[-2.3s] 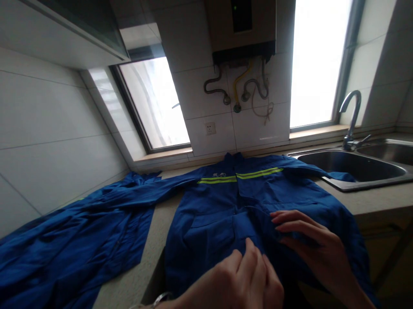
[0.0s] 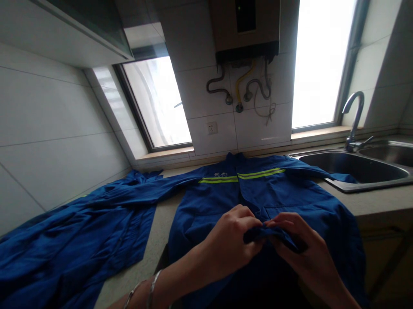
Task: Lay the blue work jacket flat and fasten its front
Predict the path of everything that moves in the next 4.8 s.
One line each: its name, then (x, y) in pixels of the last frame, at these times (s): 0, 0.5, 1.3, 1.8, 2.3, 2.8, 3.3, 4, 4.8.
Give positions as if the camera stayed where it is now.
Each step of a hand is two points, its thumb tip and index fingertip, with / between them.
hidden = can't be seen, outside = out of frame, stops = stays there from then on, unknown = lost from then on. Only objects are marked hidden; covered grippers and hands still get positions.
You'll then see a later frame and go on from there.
left hand: (264, 245)/(269, 235) (257, 241)/(266, 233) (261, 239)/(264, 230) (262, 244)/(266, 234) (263, 249)/(263, 239) (263, 241)/(264, 232) (262, 240)/(263, 231) (260, 233)/(262, 229) (263, 226)/(262, 226)
right hand: (273, 239)/(274, 224) (273, 241)/(267, 229) (269, 237)/(265, 232) (271, 238)/(268, 241) (270, 236)/(267, 243) (270, 233)/(267, 237) (271, 230)/(268, 234) (270, 227)/(269, 233) (267, 226)/(265, 229)

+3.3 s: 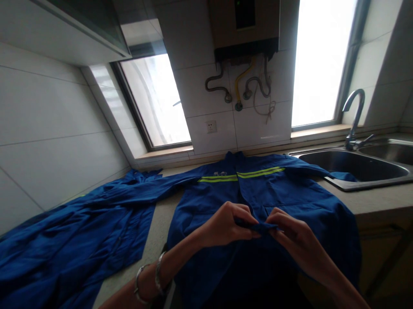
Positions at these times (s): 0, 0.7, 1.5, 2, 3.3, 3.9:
blue work jacket with yellow reflective stripes: (256, 214) (256, 213) (256, 213) (255, 213) (246, 207) (245, 205)
left hand: (261, 240)/(262, 231) (259, 233)/(261, 228) (262, 225)/(261, 225) (262, 224)/(263, 224) (204, 200)/(202, 191) (220, 188)/(221, 180)
right hand: (270, 230)/(267, 233) (269, 227)/(268, 233) (266, 225)/(264, 228) (268, 222)/(266, 228) (246, 226)/(239, 223) (229, 175)/(232, 170)

